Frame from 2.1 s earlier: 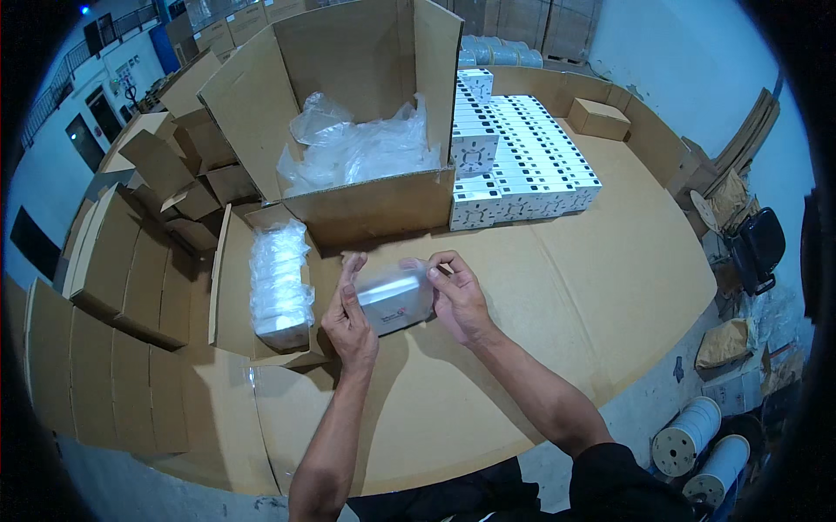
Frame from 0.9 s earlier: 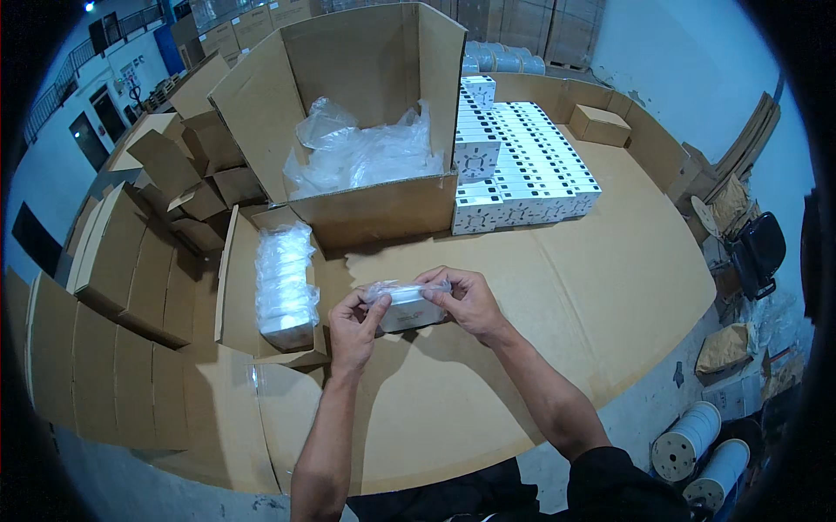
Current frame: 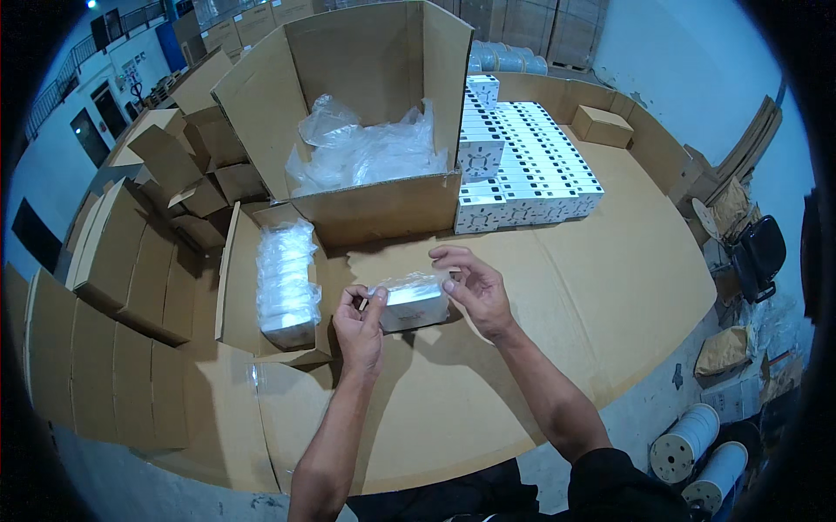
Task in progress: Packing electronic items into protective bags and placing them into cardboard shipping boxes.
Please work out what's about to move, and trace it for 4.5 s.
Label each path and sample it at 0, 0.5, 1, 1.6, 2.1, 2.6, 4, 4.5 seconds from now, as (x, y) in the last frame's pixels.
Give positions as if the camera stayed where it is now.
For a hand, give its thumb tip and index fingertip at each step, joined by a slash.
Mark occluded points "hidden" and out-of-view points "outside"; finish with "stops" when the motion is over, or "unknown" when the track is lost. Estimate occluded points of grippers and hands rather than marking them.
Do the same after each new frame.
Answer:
small white box in clear plastic bag: (413, 305) (414, 307) (412, 307) (401, 282) (290, 318) (281, 336) (293, 340) (293, 340)
left hand: (378, 289)/(369, 294) (380, 293)/(365, 280) (405, 308)/(397, 290) (400, 365)/(369, 327) (382, 439)/(374, 414) (383, 438)/(374, 414) (436, 316)/(437, 290) (438, 311)/(439, 289)
right hand: (449, 275)/(445, 264) (427, 301)/(418, 290) (432, 301)/(424, 289) (434, 283)/(427, 264) (334, 321)/(321, 296) (311, 342)/(288, 329) (513, 98)/(510, 92) (493, 102)/(491, 84)

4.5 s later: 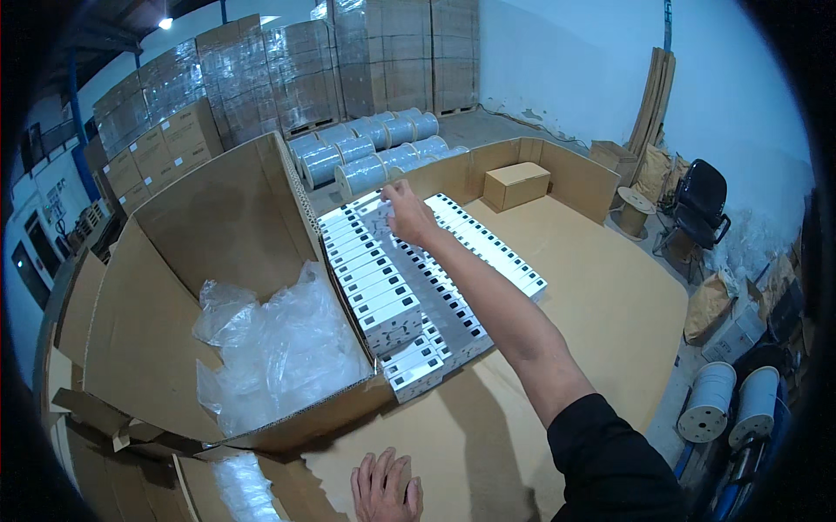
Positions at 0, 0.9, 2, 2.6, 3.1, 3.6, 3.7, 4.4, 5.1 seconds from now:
small white product box: (378, 217) (459, 284) (361, 449) (360, 459) (359, 469) stops
clear plastic bag: (226, 313) (226, 313) (226, 313) (226, 313) (226, 313) (243, 313) (235, 313) (180, 281) (386, 490)
left hand: (413, 479)/(405, 461) (398, 477)/(387, 458) (351, 470)/(340, 454) (353, 485)/(310, 461) (206, 290)/(206, 283) (225, 302)/(221, 297) (221, 302)/(215, 299) (148, 303)/(158, 298) (344, 508)/(351, 502)
right hand: (392, 216)/(384, 196) (470, 279)/(462, 256) (391, 444)/(394, 428) (407, 449)/(384, 424) (417, 438)/(402, 424) (413, 442)/(401, 429) (410, 444)/(397, 431) (413, 422)/(410, 410) (414, 489)/(419, 479)

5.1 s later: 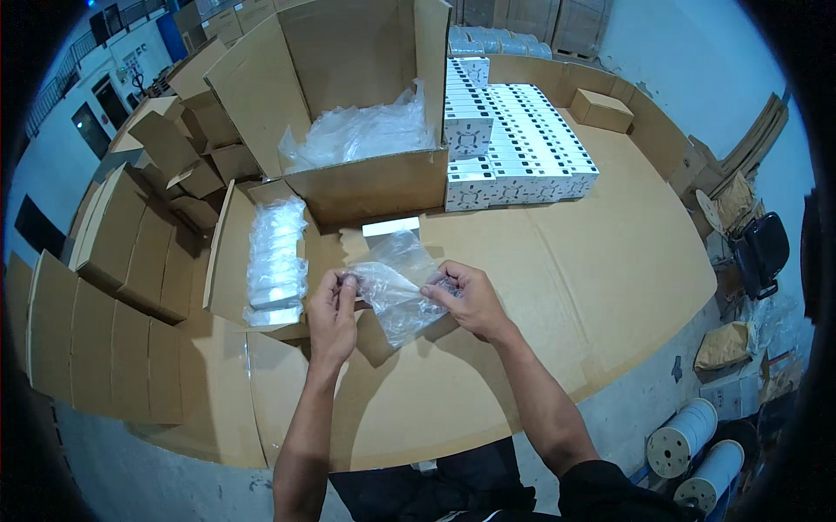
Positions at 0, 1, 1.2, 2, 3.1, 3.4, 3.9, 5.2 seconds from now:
clear plastic bag: (397, 290) (413, 299) (418, 288) (395, 301) (404, 281) (410, 285) (407, 311) (396, 299)
left hand: (355, 279)/(363, 279) (377, 311)/(374, 294) (375, 316)/(371, 297) (351, 281)/(356, 285) (364, 292)/(366, 291) (377, 294)/(372, 288) (392, 299)/(389, 295) (395, 304)/(381, 288)
right hand: (425, 290)/(432, 286) (434, 265)/(425, 272) (448, 254)/(436, 263) (432, 264)/(434, 273) (441, 265)/(439, 285) (448, 259)/(443, 280) (433, 266)/(426, 268) (426, 279)/(435, 260)

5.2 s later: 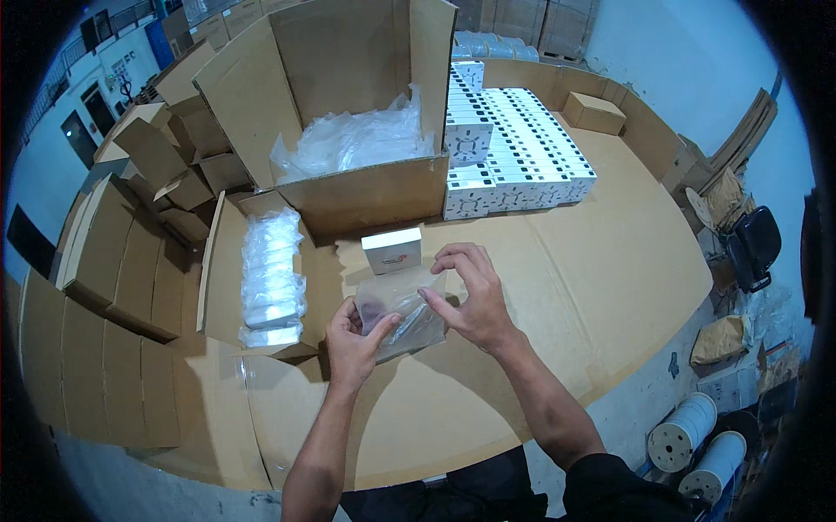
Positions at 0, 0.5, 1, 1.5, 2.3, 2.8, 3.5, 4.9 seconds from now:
small white product box: (392, 249) (392, 249) (392, 249) (392, 249) (392, 249) (392, 249) (396, 238) (389, 280)
clear plastic bag: (400, 312) (396, 312) (381, 316) (384, 308) (397, 309) (393, 302) stops
left hand: (398, 317)/(383, 301) (393, 313)/(378, 303) (395, 315)/(378, 307) (407, 330)/(379, 304) (404, 333)/(390, 305) (403, 327)/(392, 313) (399, 331)/(386, 311) (394, 331)/(378, 311)
right hand: (430, 291)/(439, 271) (431, 298)/(434, 288) (410, 307)/(409, 296) (396, 298)/(395, 294) (407, 311)/(388, 308) (439, 238)/(429, 215) (421, 242)/(425, 222) (415, 259)/(422, 250)

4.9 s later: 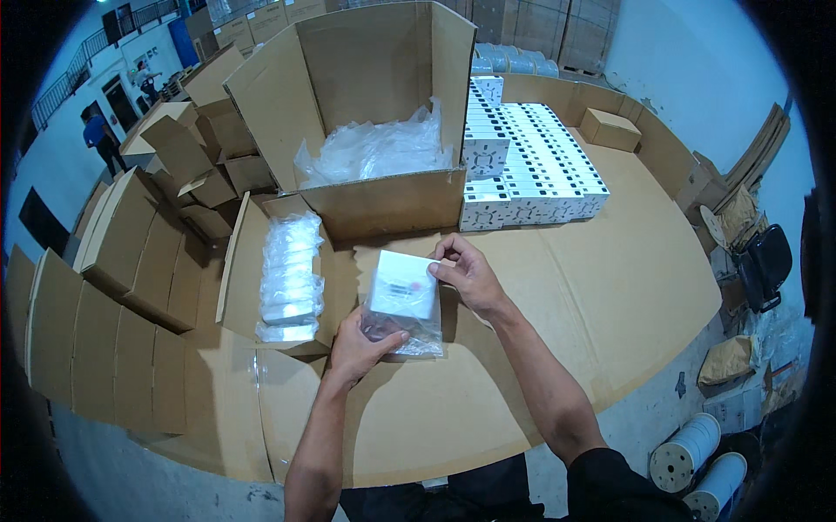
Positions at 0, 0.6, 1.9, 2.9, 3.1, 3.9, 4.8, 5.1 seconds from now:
clear plastic bag: (402, 311) (403, 315) (401, 275) (407, 288) (408, 288) (407, 285) (414, 291) (411, 290)
left hand: (406, 336)/(392, 316) (385, 307)/(388, 302) (356, 265)/(375, 257) (378, 284)/(377, 279) (374, 279)/(371, 284) (373, 277)/(367, 282) (403, 294)/(400, 277) (406, 290)/(398, 274)
right hand: (430, 267)/(437, 258) (423, 266)/(427, 261) (440, 259)/(440, 253) (427, 276)/(422, 279) (425, 276)/(425, 278) (427, 291)/(416, 283) (429, 290)/(419, 273) (431, 290)/(424, 274)

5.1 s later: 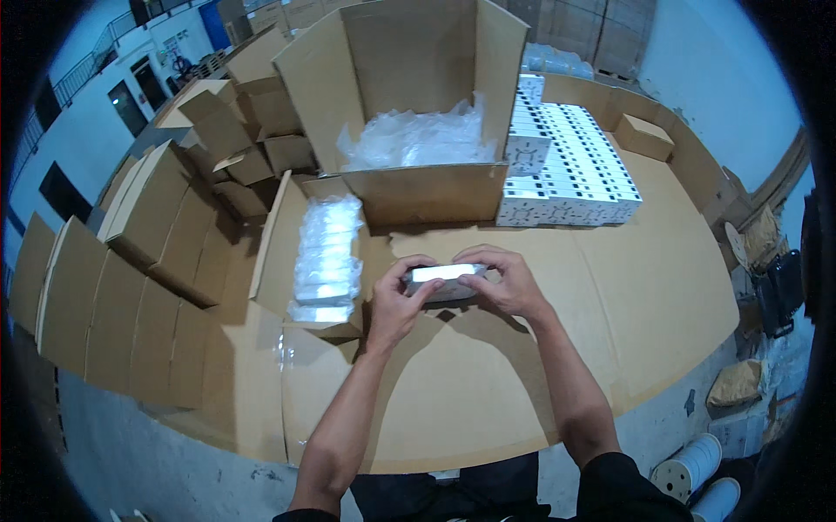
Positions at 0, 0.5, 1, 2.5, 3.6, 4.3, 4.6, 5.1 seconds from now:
small white product box: (444, 281) (439, 283) (360, 255) (310, 291) hidden hidden hidden hidden
clear plastic bag: (444, 281) (439, 283) (360, 251) (308, 289) hidden hidden hidden hidden
narrow cardboard shipping box: (317, 260) (317, 260) (317, 260) (317, 260) (319, 264) (319, 258) (342, 283) (417, 366)
left hand: (439, 280)/(432, 263) (440, 292)/(424, 263) (397, 433)/(389, 406) (398, 435)/(395, 413) (396, 428)/(388, 404) (347, 307)/(300, 301) (362, 347)/(304, 315) (373, 417)/(357, 369)
right hand: (464, 281)/(458, 265) (462, 286)/(451, 269) (399, 268)/(395, 243) (355, 298)/(318, 280) (337, 357)/(312, 298) (498, 398)/(514, 337) (499, 439)/(518, 384) (519, 502)/(539, 463)

